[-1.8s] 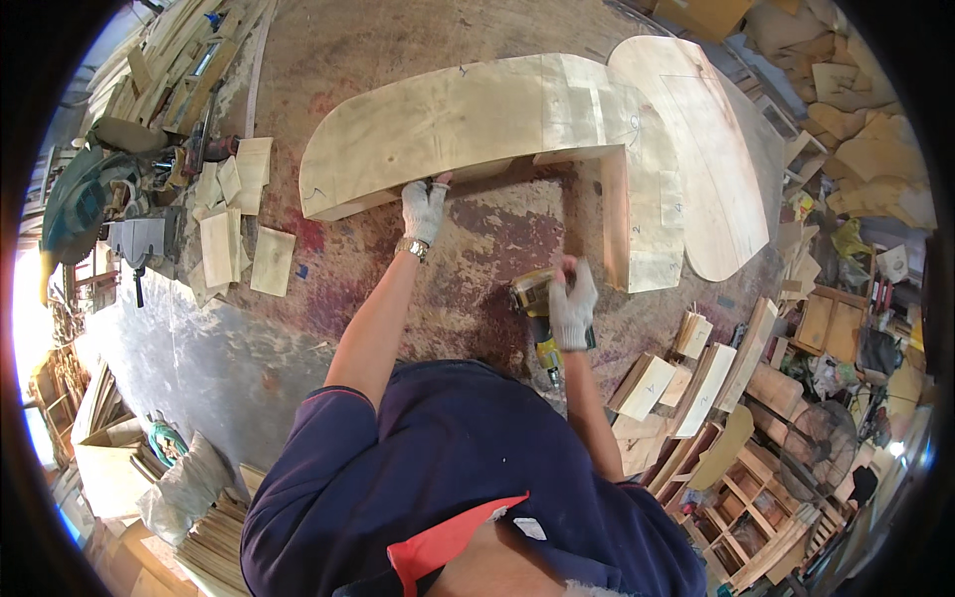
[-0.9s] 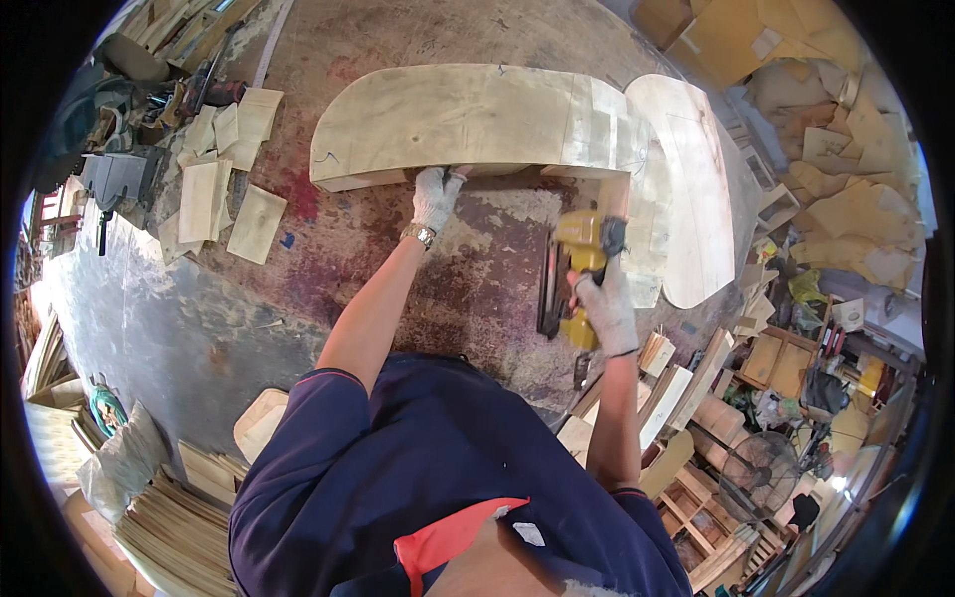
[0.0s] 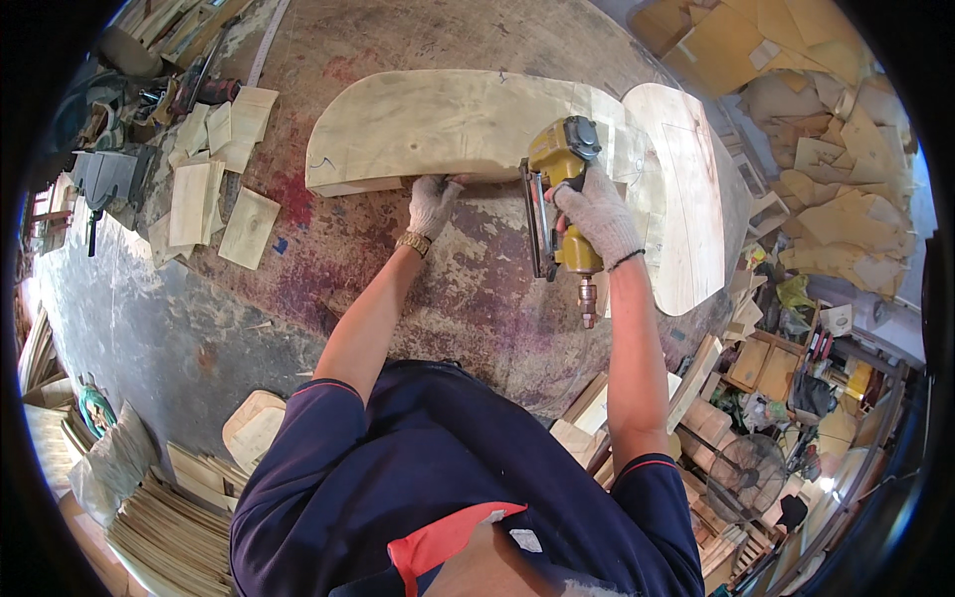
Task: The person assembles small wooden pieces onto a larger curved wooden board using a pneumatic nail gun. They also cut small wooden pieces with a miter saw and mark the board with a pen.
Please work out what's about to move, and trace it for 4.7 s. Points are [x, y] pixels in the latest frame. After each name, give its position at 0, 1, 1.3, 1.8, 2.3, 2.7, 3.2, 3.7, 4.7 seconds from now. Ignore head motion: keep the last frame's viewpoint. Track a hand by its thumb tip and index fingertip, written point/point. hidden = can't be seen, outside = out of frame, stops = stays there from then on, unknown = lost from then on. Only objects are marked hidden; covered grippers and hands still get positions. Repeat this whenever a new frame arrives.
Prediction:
yellow pneumatic nail gun: [564, 201] [532, 201] [523, 200] [521, 196] [489, 201] [474, 204] [475, 209] [520, 317] [524, 370]
left hand: [456, 181]/[458, 175] [460, 181]/[458, 178] [459, 178]/[448, 169] [458, 175]/[452, 164] [443, 265]/[429, 254] [445, 265]/[432, 255] [449, 263]/[434, 253] [436, 255]/[429, 250] [284, 153]/[283, 152]
right hand: [558, 190]/[567, 171] [527, 192]/[536, 169] [518, 193]/[532, 174] [521, 190]/[533, 172] [494, 195]/[510, 179] [487, 192]/[505, 175] [495, 187]/[514, 162] [513, 320]/[552, 290] [551, 350]/[562, 347]

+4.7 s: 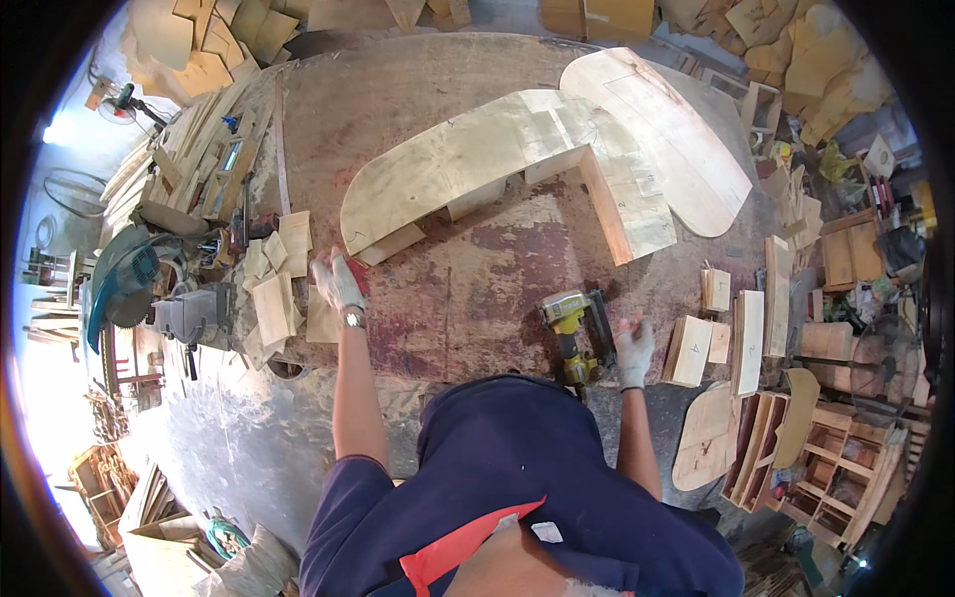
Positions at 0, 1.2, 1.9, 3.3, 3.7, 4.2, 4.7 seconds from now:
curved L-shaped wooden assembly: [492, 146] [394, 191] [429, 157] [436, 150] stops
rectangular plywood piece with a knot: [322, 316] [322, 316] [322, 316] [417, 324] [415, 318] hidden hidden
stack of small plywood rectangles: [275, 309] [275, 309] [275, 309] [275, 309] [286, 293] [397, 298] [450, 309]
left hand: [330, 249]/[330, 251] [409, 386]/[417, 388] [543, 295]/[536, 288] [308, 309]/[261, 301] [319, 307]/[294, 297] [418, 348]/[394, 297] [414, 333]/[411, 309]
right hand: [619, 320]/[629, 314] [432, 189]/[447, 181] [567, 362]/[588, 353] [441, 290]/[420, 296] [448, 280]/[429, 289] [402, 297]/[417, 286] [450, 330]/[466, 316]

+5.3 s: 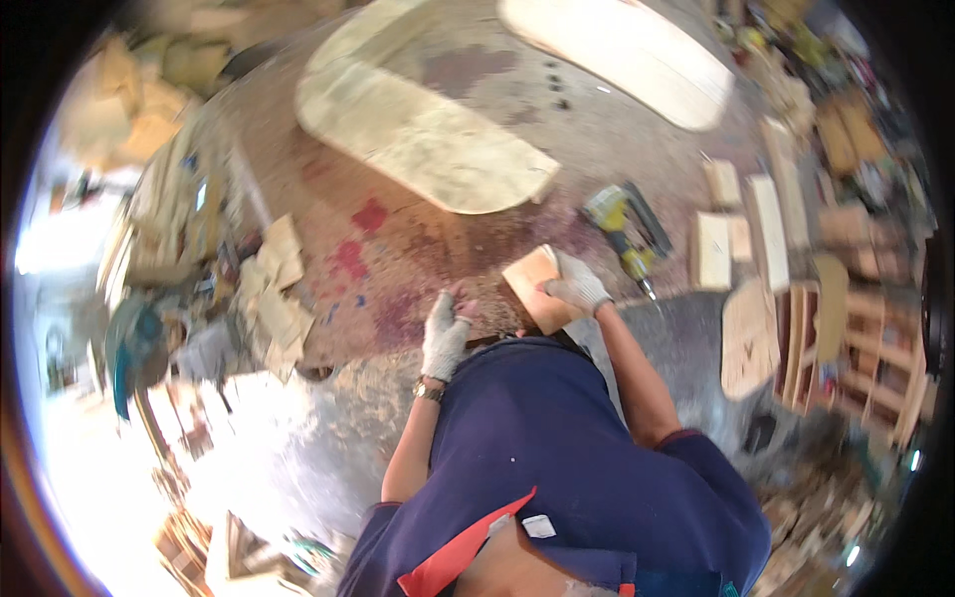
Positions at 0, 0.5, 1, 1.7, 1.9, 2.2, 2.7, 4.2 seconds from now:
stack of small plywood rectangles: [540, 288] [505, 282] [386, 241] [270, 167] stops
pale rectangular plywood piece: [281, 316] [281, 316] [281, 316] [281, 316] [277, 311] [298, 302] [347, 312] [348, 309]
bundle of plywood strips: [281, 359] [281, 359] [281, 359] [281, 359] [281, 359] [281, 359] [281, 359] [240, 380]
left hand: [471, 303]/[461, 282] [462, 319]/[453, 300] [337, 293]/[342, 286] [318, 343]/[309, 345] [315, 321]/[276, 318] [342, 331]/[301, 303] [329, 341]/[294, 319] [246, 406]/[225, 385]
right hand: [540, 287]/[549, 257] [522, 296]/[529, 274] [412, 218]/[416, 215] [353, 184]/[353, 187] [371, 211]/[372, 214] [338, 282]/[341, 282] [354, 284]/[361, 282] [399, 413]/[412, 403]

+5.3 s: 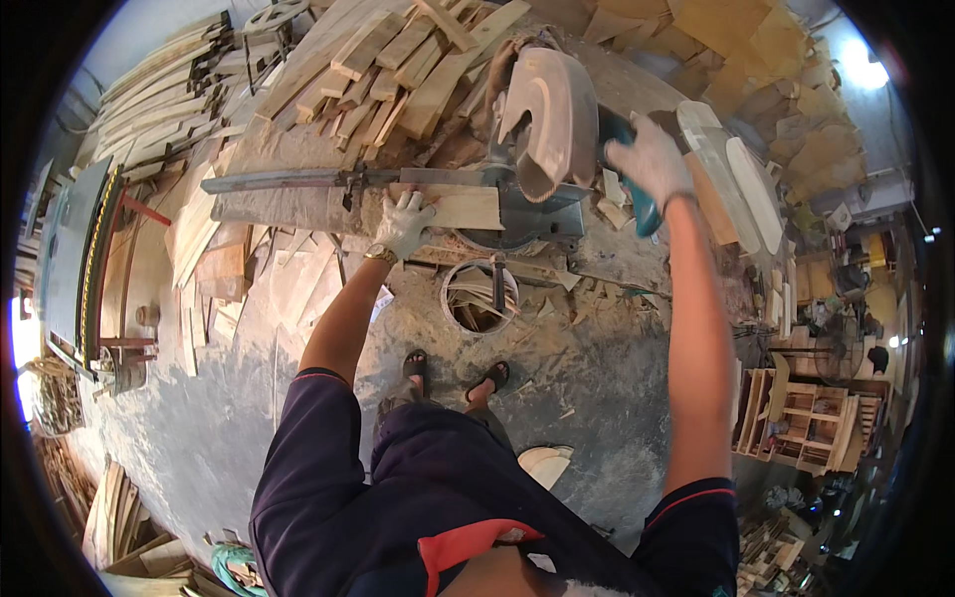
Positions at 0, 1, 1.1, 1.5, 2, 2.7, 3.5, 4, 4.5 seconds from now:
teal miter saw head: [564, 127] [553, 174] [554, 175] [541, 183] [555, 169] [568, 139] [564, 151] [567, 138] [556, 169]
bundle of plywood strips: [451, 206] [453, 207] [454, 207] [455, 211] [448, 205] [477, 215] [499, 207] [496, 208] [481, 205]
left hand: [430, 231]/[434, 204] [440, 235]/[441, 205] [440, 235]/[441, 205] [432, 238]/[435, 206] [428, 235]/[426, 208] [437, 239]/[429, 215] [464, 228]/[452, 209] stops
right hand: [611, 145]/[635, 129] [565, 257]/[593, 243] [566, 257]/[593, 245] [553, 264]/[573, 259] [569, 240]/[590, 229] [608, 160]/[614, 186] [600, 195]/[612, 212] [609, 174]/[616, 189] [572, 237]/[590, 231]

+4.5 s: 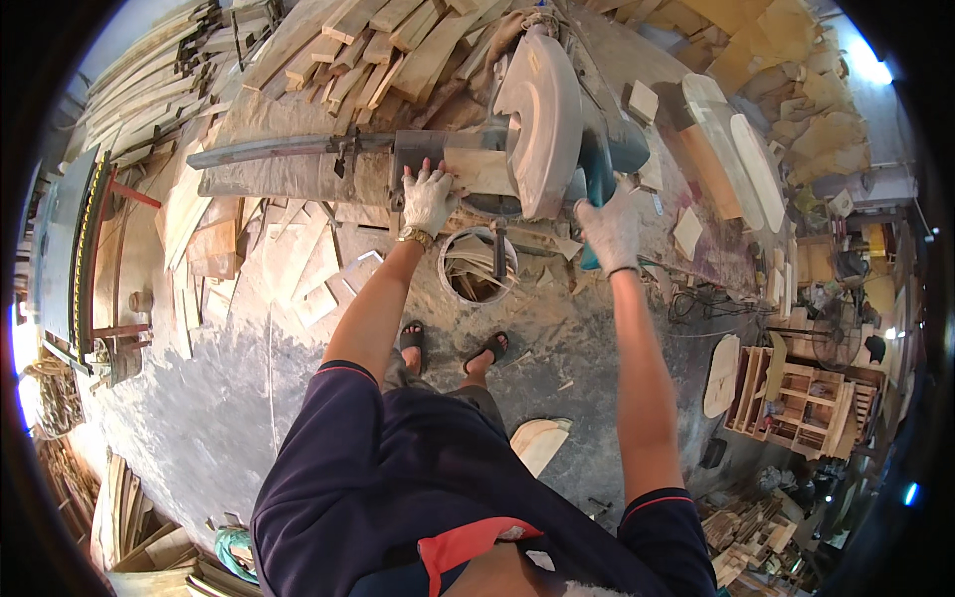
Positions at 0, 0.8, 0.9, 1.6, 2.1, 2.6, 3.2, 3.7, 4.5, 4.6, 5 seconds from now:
teal miter saw head: [561, 131] [555, 157] [556, 159] [568, 113] [573, 66] stops
pale rectangular plywood piece: [688, 231] [688, 231] [688, 231] [688, 231] [688, 231] [688, 231] [688, 231] [680, 229] [682, 207] [687, 203] [684, 196]
bundle of plywood strips: [480, 170] [474, 181] [473, 181] [472, 175] [454, 180] [432, 271] [571, 226] [616, 197] [632, 202] [640, 203] [656, 193]
sawn plywood offcut: hidden hidden hidden [532, 181] [532, 181] [507, 198] hidden hidden hidden hidden hidden
left hand: [460, 195]/[447, 178] [454, 209]/[449, 189] [455, 209]/[449, 189] [450, 210]/[439, 177] [435, 213]/[432, 162] [461, 282]/[431, 275] [585, 256]/[576, 238] [628, 219]/[613, 205] [649, 229]/[625, 197] [657, 228]/[630, 194] [659, 203]/[633, 178]
right hand: [578, 203]/[596, 197] [564, 241]/[597, 222] [563, 243]/[595, 224] [597, 162]/[613, 169] [556, 138]/[558, 139] [516, 227]/[518, 183] [610, 230]/[595, 232] [656, 236]/[677, 235] [662, 225]/[674, 213] [676, 222]/[668, 200] [676, 210]/[661, 196]

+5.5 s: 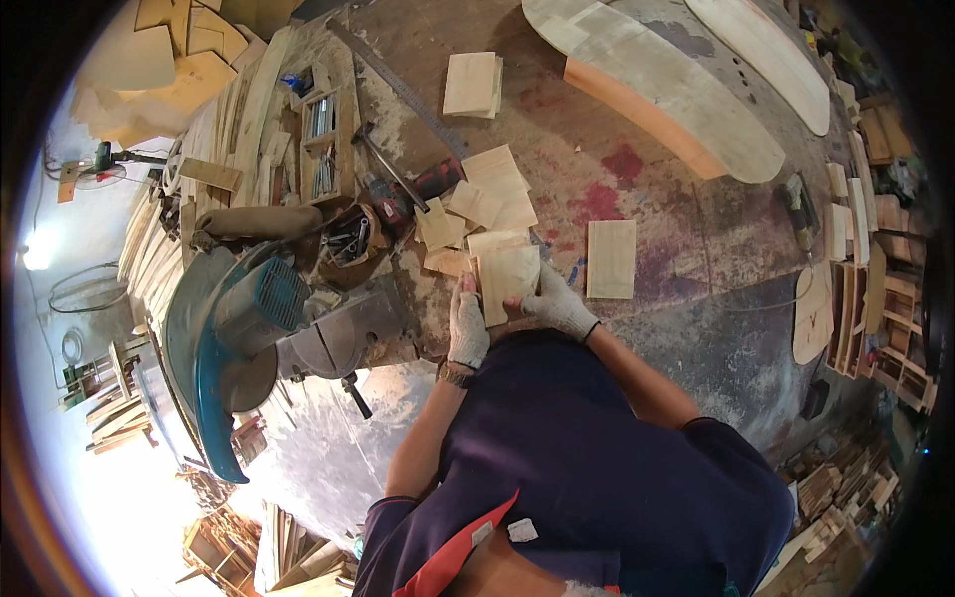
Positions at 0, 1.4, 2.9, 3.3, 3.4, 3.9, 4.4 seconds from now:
pale rectangular plywood piece: [509, 278] [546, 267] stops
bundle of plywood strips: [497, 254] [444, 274] [436, 270] [426, 276] [421, 280] [425, 278] [439, 273]
small pale plywood scrap: hidden hidden [558, 243] [488, 107] [479, 71] [478, 81] [478, 81]
pinkish rectangular plywood piece: hidden [491, 168] [606, 178] stops
wide plywood piece: [498, 188] [498, 188] [498, 188] [498, 188] [498, 188] [498, 188] [575, 182]
left hand: [462, 277]/[480, 268] [418, 286]/[424, 287] [409, 280]/[419, 282] [399, 291]/[411, 291] [394, 297]/[405, 295] [400, 292]/[411, 293] [408, 285]/[418, 287]
right hand: [507, 299]/[514, 265] [478, 156]/[506, 123] [544, 291]/[556, 245] [480, 137]/[501, 107] [459, 101]/[484, 79] [522, 204]/[543, 191] [598, 195]/[590, 200]

